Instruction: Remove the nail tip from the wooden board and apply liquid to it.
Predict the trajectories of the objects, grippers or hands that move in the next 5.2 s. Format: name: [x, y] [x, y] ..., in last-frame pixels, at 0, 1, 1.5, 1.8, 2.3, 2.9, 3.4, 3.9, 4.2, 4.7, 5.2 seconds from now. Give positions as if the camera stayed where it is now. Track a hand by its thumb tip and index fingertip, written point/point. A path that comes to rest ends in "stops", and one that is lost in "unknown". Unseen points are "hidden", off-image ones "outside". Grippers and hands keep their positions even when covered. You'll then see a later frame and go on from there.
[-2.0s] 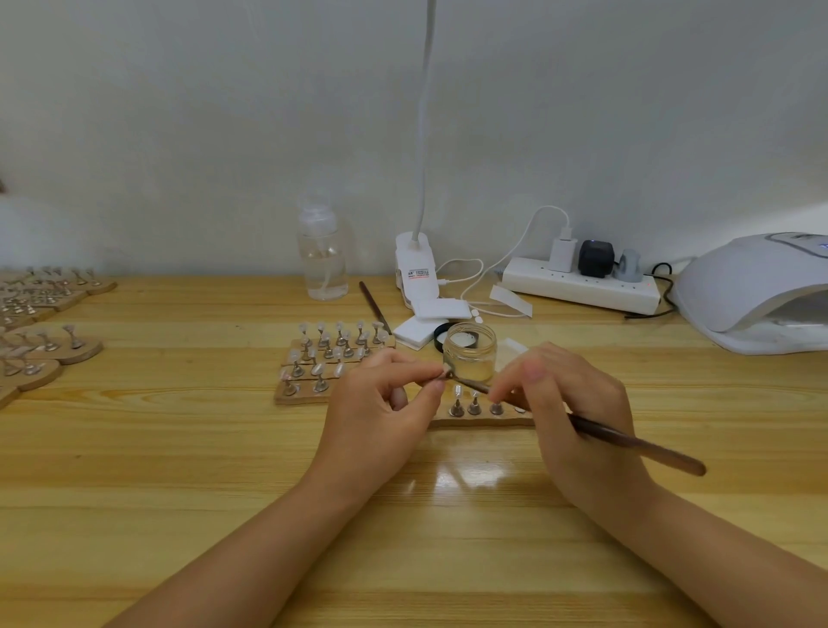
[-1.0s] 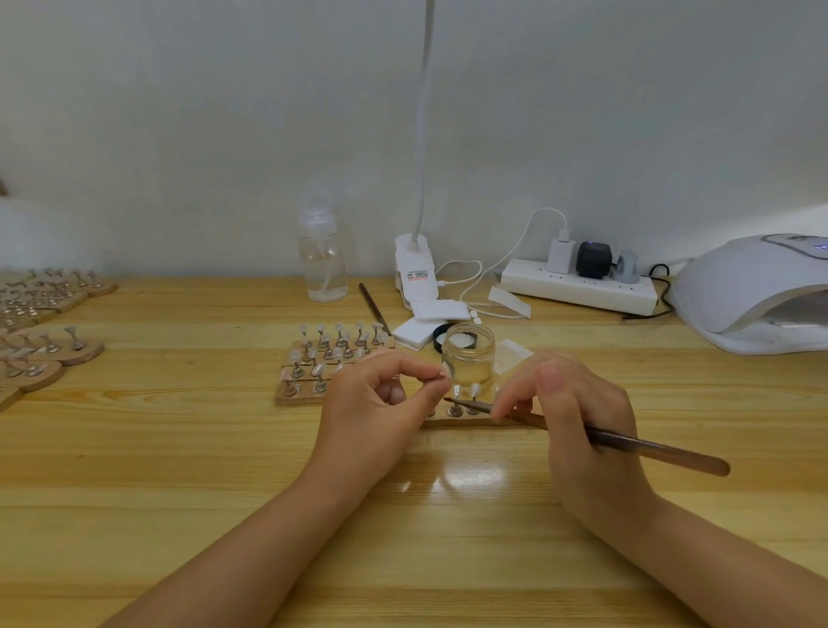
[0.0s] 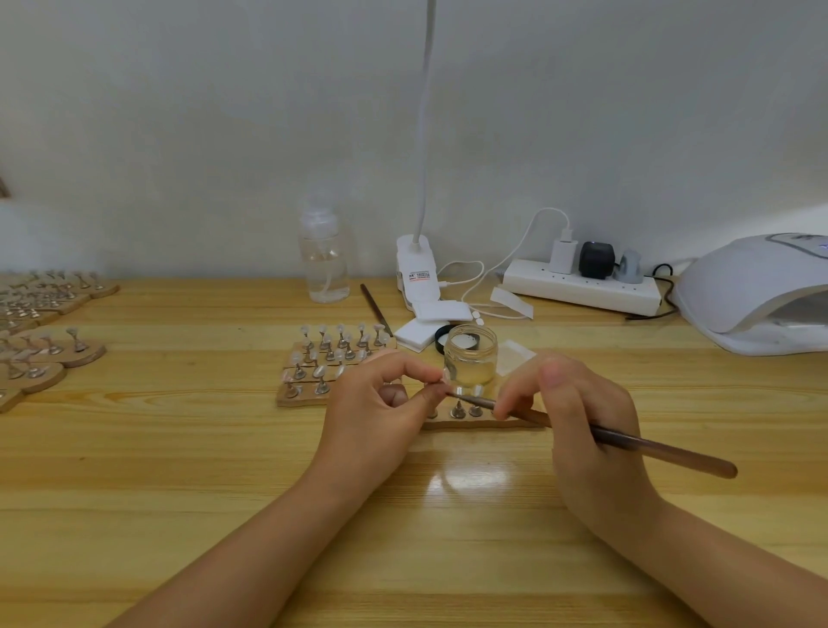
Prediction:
brown-handled nail brush: [593, 433] [598, 429] [581, 424] [578, 424] [592, 424] [572, 417] [581, 417] [585, 419] [590, 422] [566, 415] [586, 421]
left hand: [450, 386]/[450, 383] [447, 386]/[449, 382] [448, 387]/[450, 382] [448, 386]/[451, 379] [445, 385]/[453, 372] [444, 377]/[451, 361] stops
right hand: [543, 356]/[498, 402] [552, 357]/[503, 404] [539, 356]/[494, 401] [533, 353]/[490, 396] [548, 354]/[500, 396] [529, 351]/[489, 382] [541, 350]/[494, 395] [543, 349]/[496, 391] [543, 351]/[499, 398] [521, 349]/[485, 383] [542, 350]/[501, 402]

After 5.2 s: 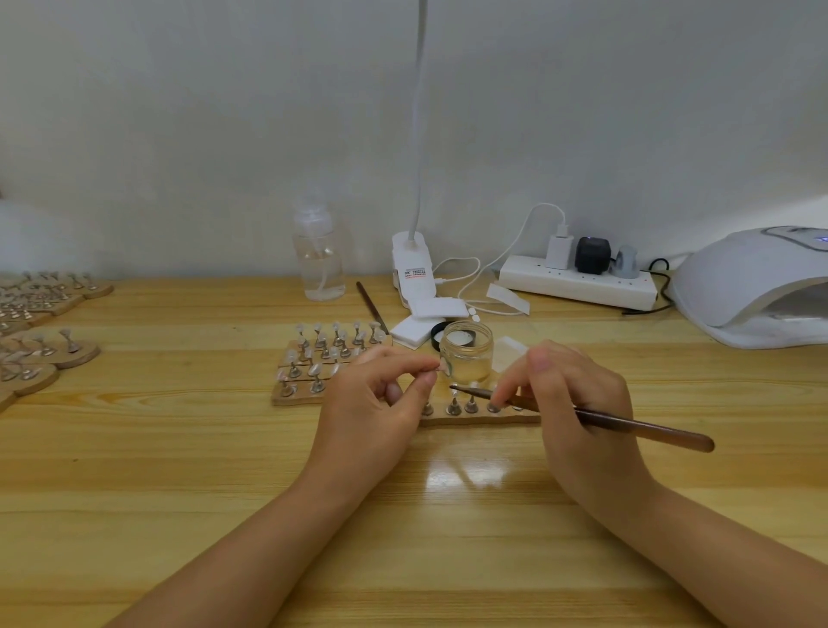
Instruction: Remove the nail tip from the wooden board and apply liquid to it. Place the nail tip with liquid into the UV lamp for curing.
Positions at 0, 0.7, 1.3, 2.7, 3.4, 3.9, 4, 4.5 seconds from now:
brown-handled nail brush: [581, 416] [582, 415] [586, 393] [584, 393] [571, 411] [595, 376] [579, 383] [554, 417]
wooden nail-tip holder strip: [472, 414] [472, 414] [472, 414] [474, 414] [467, 412] [479, 408] [480, 407] [469, 396]
nail tip on metal stand: [436, 368] [434, 367] [438, 362] [516, 402] [520, 396] [523, 392] [524, 391] [507, 377]
left hand: [434, 375]/[450, 359] [433, 371]/[448, 362] [442, 369]/[450, 356] [475, 422]/[464, 351] [454, 422]/[462, 397] [455, 422]/[460, 397] [453, 420]/[459, 397] [447, 412]/[437, 363]
right hand: [536, 345]/[496, 398] [537, 343]/[493, 391] [560, 323]/[507, 337] [512, 388]/[514, 366] [511, 354]/[466, 382] [513, 343]/[512, 332] [531, 361]/[515, 330] [539, 375]/[502, 358]

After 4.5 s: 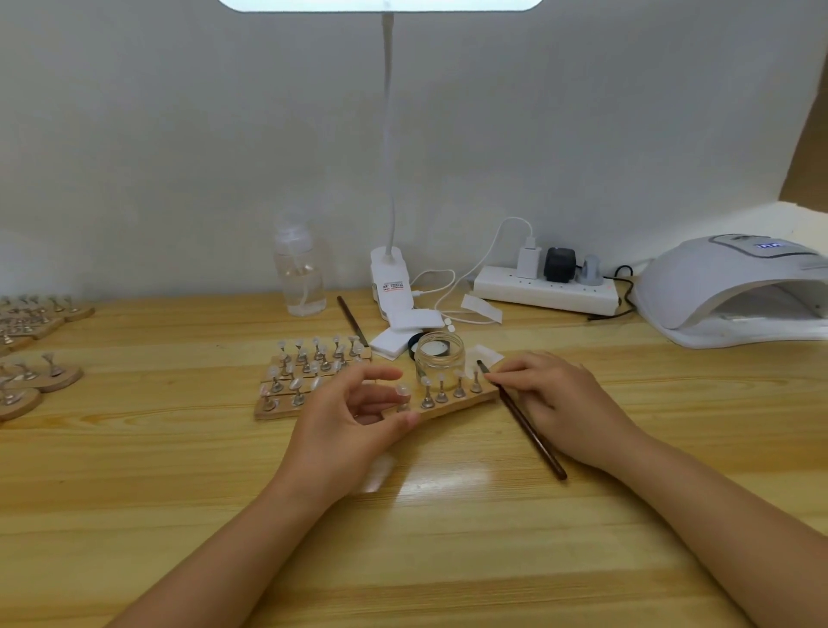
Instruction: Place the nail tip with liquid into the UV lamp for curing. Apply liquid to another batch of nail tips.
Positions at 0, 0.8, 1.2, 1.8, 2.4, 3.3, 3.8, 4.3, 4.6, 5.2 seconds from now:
brown-handled nail brush: [521, 420] [501, 415] stops
wooden nail-tip holder strip: [441, 403] [580, 337] [778, 325] [801, 330] [776, 316] [767, 312] stops
nail tip on metal stand: [476, 383] [623, 313] outside outside hidden hidden hidden hidden hidden hidden
left hand: [419, 418]/[408, 374] [562, 350]/[548, 301] [758, 331]/[750, 287] [729, 312]/[709, 269] [703, 329]/[688, 287] [691, 321]/[698, 285] [684, 316]/[688, 282] [665, 311]/[673, 298] [670, 257]/[672, 251] [265, 345]/[287, 340]
right hand: [507, 381]/[473, 366] [622, 314]/[607, 329] [825, 304]/[820, 306] outside [790, 326]/[800, 325] [792, 221]/[745, 214] [791, 227]/[758, 206] [786, 229]/[768, 229] [797, 159]/[777, 185] [470, 365]/[484, 378]

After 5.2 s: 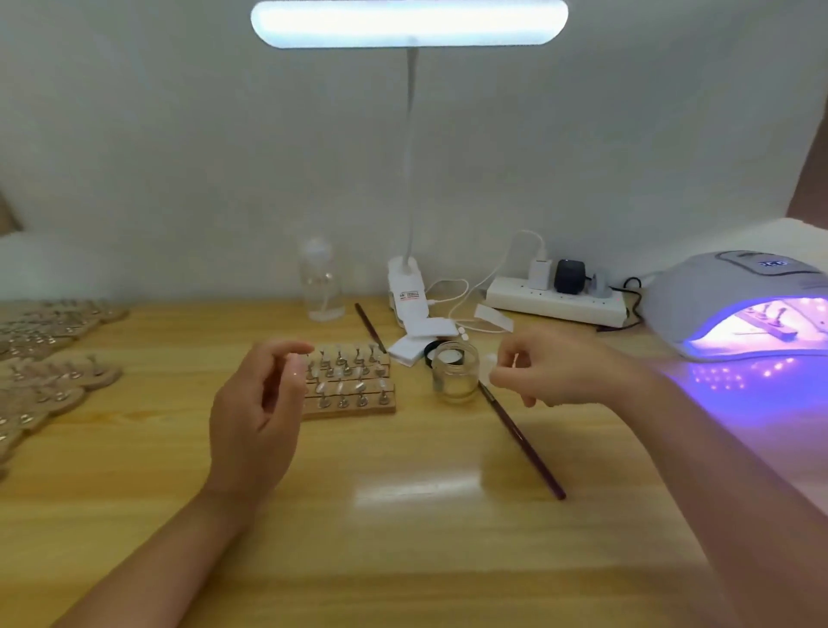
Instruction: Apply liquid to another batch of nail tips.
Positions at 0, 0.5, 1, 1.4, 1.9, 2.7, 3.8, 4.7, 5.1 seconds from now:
brown-handled nail brush: [521, 440] [527, 421] [608, 294] [580, 304] [492, 302] [531, 303] [515, 419] [516, 418] [525, 420]
wooden nail-tip holder strip: [340, 408] [340, 408] [362, 446] [464, 425] [464, 413] [452, 414] stops
nail tip on metal stand: [307, 400] [297, 401] [312, 445] [420, 418] [420, 404] [420, 403] [425, 409] stops
left hand: [303, 355]/[323, 351] [304, 421]/[284, 362] [328, 471]/[338, 433] [436, 438]/[440, 410] [435, 421]/[435, 405] [428, 411]/[434, 401] [429, 415]/[436, 407] [430, 414]/[439, 400] [430, 413]/[440, 399]
right hand: [485, 374]/[497, 387] [488, 393]/[480, 382] [579, 248]/[572, 279] [549, 255]/[520, 313] [435, 301]/[475, 322] [487, 278]/[510, 316] [460, 371]/[440, 398] [466, 373]/[445, 407] [463, 371]/[449, 412]

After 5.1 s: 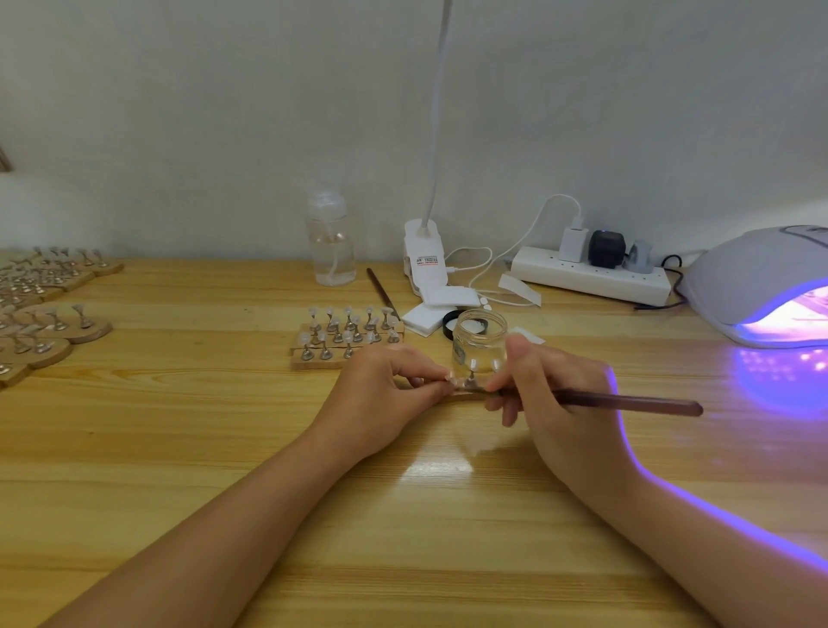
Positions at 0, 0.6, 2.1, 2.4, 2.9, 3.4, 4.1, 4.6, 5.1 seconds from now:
left hand: [452, 387]/[465, 371] [454, 386]/[464, 372] [458, 388]/[453, 385] stops
right hand: [502, 336]/[480, 385] [460, 353]/[474, 377] [513, 322]/[486, 375] [509, 325]/[483, 375] [512, 334]/[482, 377] [506, 332]/[481, 382] [502, 336]/[477, 384] [507, 333]/[481, 375] [507, 328]/[481, 377]

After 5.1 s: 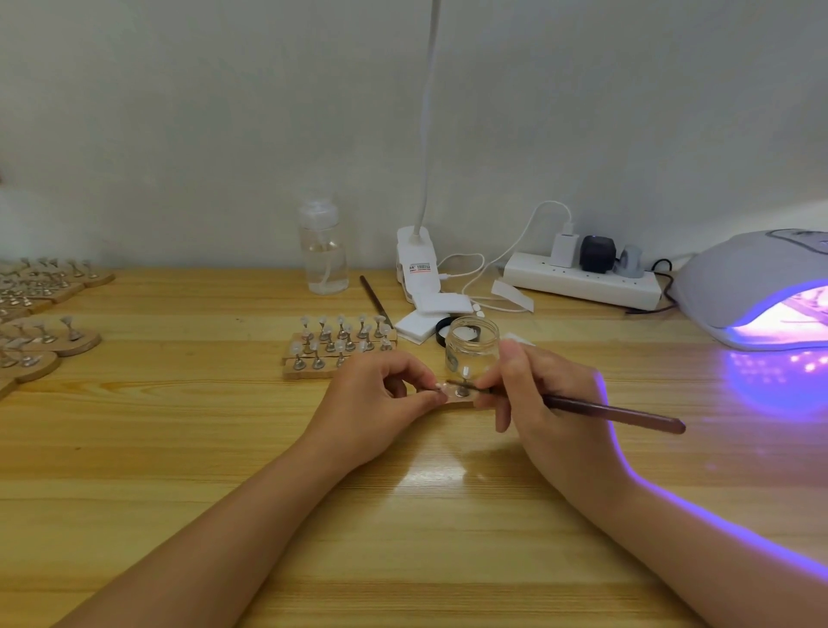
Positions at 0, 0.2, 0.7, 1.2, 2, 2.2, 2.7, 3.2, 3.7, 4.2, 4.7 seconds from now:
left hand: [450, 394]/[444, 391] [449, 395]/[444, 392] [445, 389]/[441, 385] [443, 392]/[448, 380] [442, 391]/[452, 376] [442, 388]/[454, 372] [440, 388]/[451, 369] [442, 389]/[450, 372] [441, 388]/[449, 371] [443, 388]/[447, 369] [447, 391]/[451, 378]
right hand: [497, 336]/[473, 385] [490, 340]/[471, 395] [490, 338]/[469, 392] [499, 336]/[474, 392] [498, 338]/[469, 382] [502, 337]/[474, 387] [496, 340]/[470, 400] [500, 330]/[472, 382] [503, 332]/[477, 383] [491, 341]/[473, 391] [478, 341]/[467, 375]

